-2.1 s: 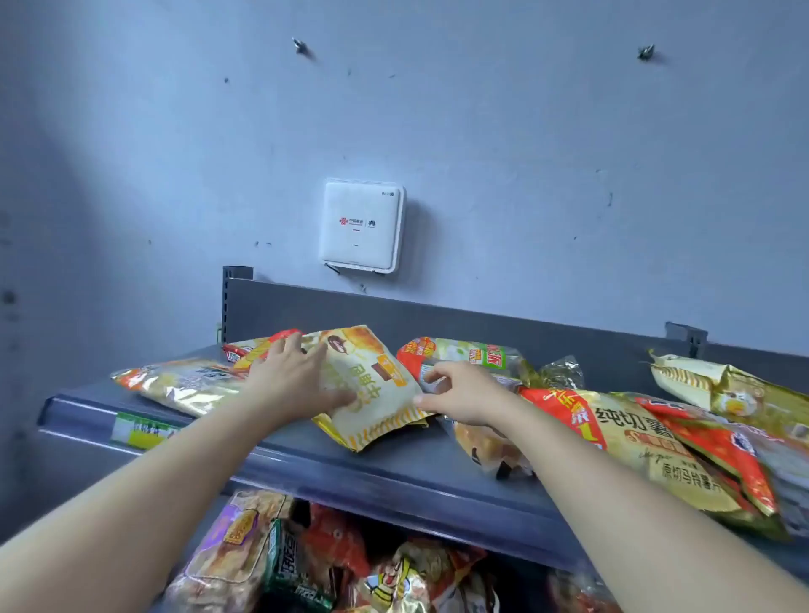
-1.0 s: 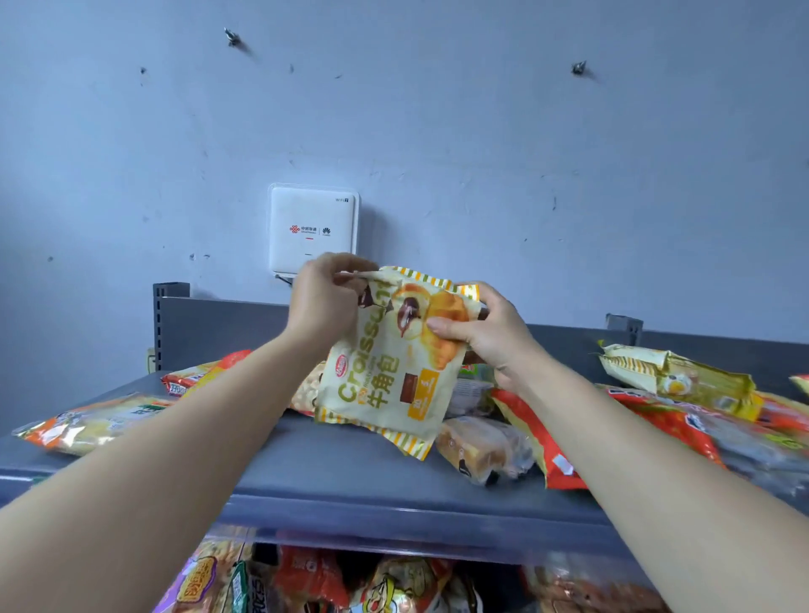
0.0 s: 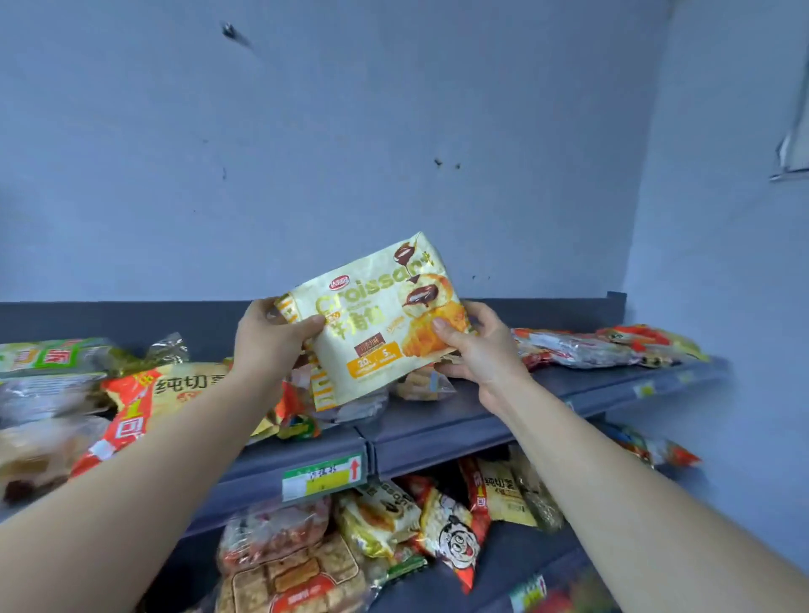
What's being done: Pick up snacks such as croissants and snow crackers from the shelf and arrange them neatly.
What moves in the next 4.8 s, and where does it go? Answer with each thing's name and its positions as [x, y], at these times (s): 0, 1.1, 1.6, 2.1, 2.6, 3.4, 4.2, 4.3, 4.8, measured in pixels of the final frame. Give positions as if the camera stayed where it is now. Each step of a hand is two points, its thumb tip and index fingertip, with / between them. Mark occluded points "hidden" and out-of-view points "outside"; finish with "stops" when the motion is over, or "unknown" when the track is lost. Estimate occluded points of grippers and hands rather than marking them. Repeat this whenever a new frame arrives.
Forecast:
pale yellow croissant packs: [373, 319] [628, 313] [684, 318] [658, 322] [621, 318] [607, 337] [629, 346] stops
large orange and clear snow cracker bag: [575, 348] [575, 348] [575, 348] [571, 348] [552, 346] [520, 284] [567, 290] [583, 287] [575, 272]
left hand: [322, 320]/[292, 302] [575, 328]/[552, 318] [605, 340]/[583, 332] [574, 337]/[573, 340] [534, 328]/[527, 328] [516, 283]/[511, 282] [560, 293]/[559, 293] [571, 293]/[576, 295] [585, 305]/[548, 295]
right hand: [432, 320]/[447, 308] [670, 322]/[683, 324] [719, 327]/[733, 329] [688, 327]/[694, 326] [648, 316]/[654, 315] [626, 339]/[630, 335] [620, 299]/[600, 319] [633, 288]/[598, 311] [607, 297]/[590, 291]

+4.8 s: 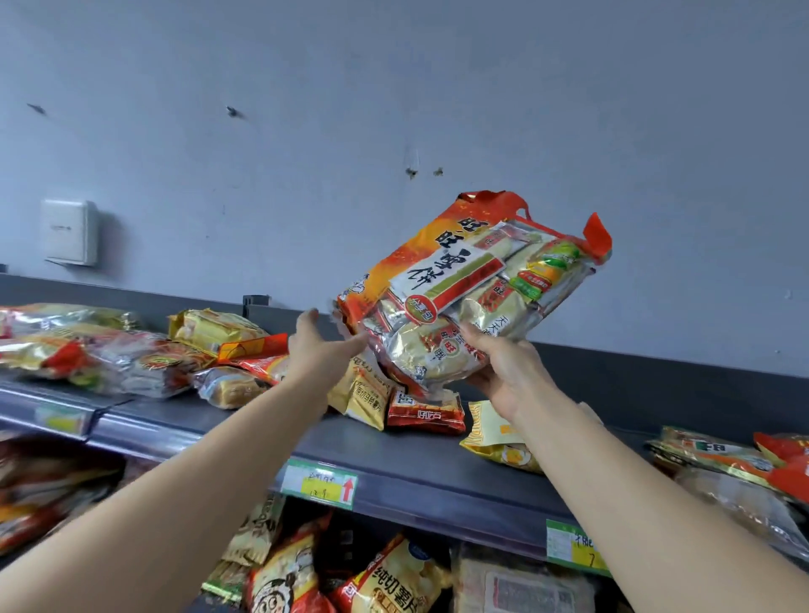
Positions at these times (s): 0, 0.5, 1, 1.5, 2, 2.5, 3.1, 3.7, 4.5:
large orange and clear snow cracker bag: [468, 291] [230, 304] outside outside outside outside outside outside outside
left hand: [366, 329]/[317, 307] [189, 322]/[174, 316] outside outside outside outside outside outside outside
right hand: [452, 327]/[467, 320] [298, 318]/[311, 303] [64, 292]/[85, 280] outside/[3, 258] outside outside outside outside [21, 253]/[20, 260]

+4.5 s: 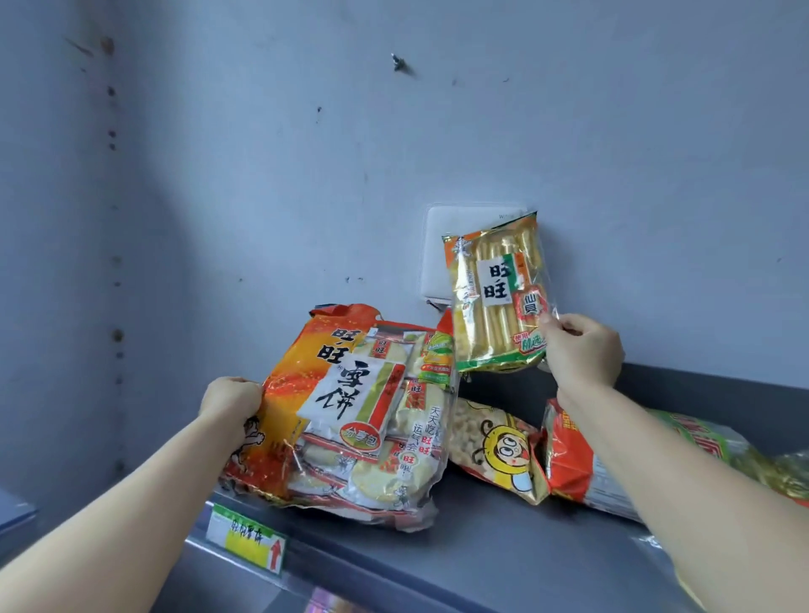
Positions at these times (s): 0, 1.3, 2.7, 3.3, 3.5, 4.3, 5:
large orange and clear snow cracker bag: [354, 411] [350, 430] stops
small gold and green senbei cracker pack: [497, 294] [584, 525] outside outside outside outside outside
left hand: [258, 385]/[263, 390] [473, 469]/[426, 444] outside outside outside outside outside
right hand: [547, 310]/[544, 324] [618, 491]/[633, 523] outside outside outside outside outside

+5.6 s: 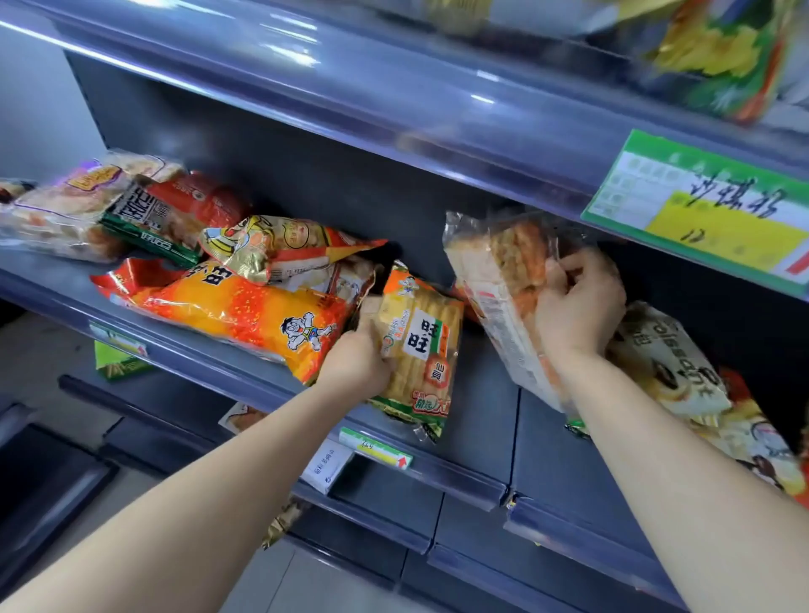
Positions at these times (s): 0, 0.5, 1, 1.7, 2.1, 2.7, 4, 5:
small gold and green senbei cracker pack: [417, 354] [420, 394] stops
clear pack of sachima pastries: [512, 303] [459, 306] [404, 335] hidden hidden hidden hidden hidden
red snow cracker bag: [740, 57] [740, 57] [740, 57] [740, 57] [740, 57] hidden [751, 29] outside
left hand: [388, 356]/[371, 324] [359, 210]/[408, 273] [325, 291]/[350, 296] outside unknown
right hand: [559, 262]/[560, 271] [471, 268]/[481, 282] [484, 285]/[483, 299] [461, 425]/[502, 423] unknown

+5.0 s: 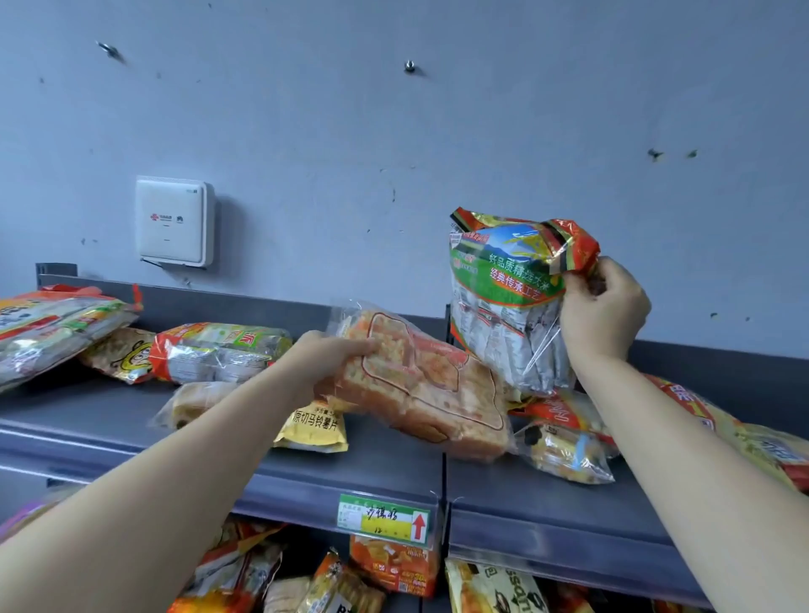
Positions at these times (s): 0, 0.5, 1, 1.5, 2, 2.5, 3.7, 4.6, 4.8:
clear pack of sachima pastries: [417, 383] [423, 429] [423, 429] [423, 429] hidden hidden hidden hidden hidden
red snow cracker bag: [516, 303] [417, 325] [360, 329] [218, 398] outside outside outside outside outside
left hand: [380, 347]/[361, 355] [370, 267]/[416, 325] [343, 316]/[335, 309] [173, 379]/[187, 330] outside outside outside/[17, 277] outside [4, 321]/outside
right hand: [575, 268]/[576, 280] [470, 314]/[471, 321] [430, 339]/[444, 310] [290, 330]/[336, 258] [66, 347]/[86, 331] [76, 304]/[86, 298] [90, 329]/[73, 342] [69, 306]/[57, 303] [29, 360]/[51, 339]

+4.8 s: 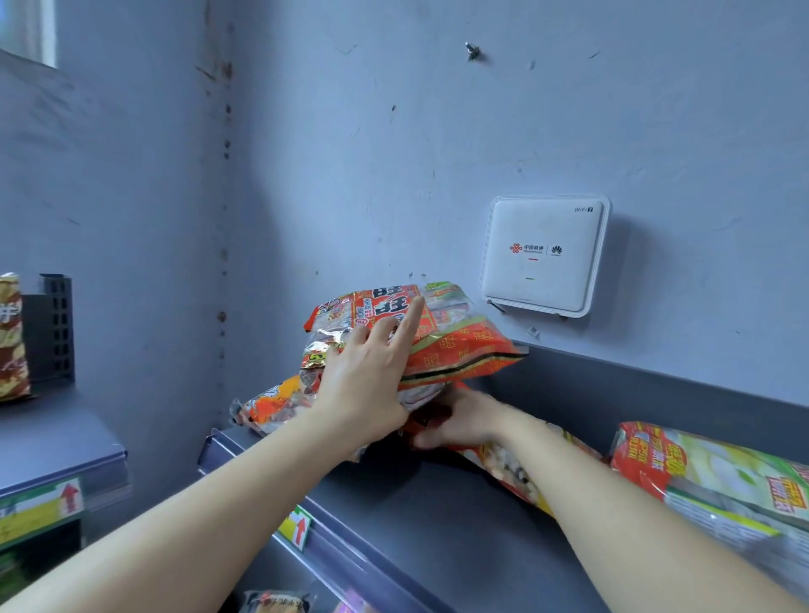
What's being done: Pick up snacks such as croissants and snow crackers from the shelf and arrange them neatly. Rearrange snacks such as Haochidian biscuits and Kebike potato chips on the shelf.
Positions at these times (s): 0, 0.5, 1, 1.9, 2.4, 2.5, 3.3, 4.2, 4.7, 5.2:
red snow cracker bag: [407, 335] [407, 336] [394, 336] [424, 381] [396, 394] [396, 394] [396, 394] [396, 394] [396, 394] hidden
small red Haochidian biscuit pack: hidden hidden hidden [542, 342] [517, 387] [516, 388] [456, 264] [762, 390] hidden hidden
red snack bag with yellow cartoon figure: [512, 461] [533, 444] [575, 427] [638, 466] [625, 465] [623, 468] [559, 446] [559, 446] [559, 446] hidden
left hand: [408, 395]/[417, 290] [415, 387]/[420, 285] [398, 385]/[415, 282] [469, 417]/[465, 360] [490, 362]/[472, 371] [493, 369]/[469, 369] [382, 230]/[386, 215] [668, 375]/[647, 340] unknown
right hand: [416, 444]/[418, 406] [432, 428]/[409, 422] [491, 415]/[479, 397] [624, 316]/[608, 308] [578, 343]/[568, 333] [565, 351]/[552, 332] [490, 286]/[512, 290] outside unknown

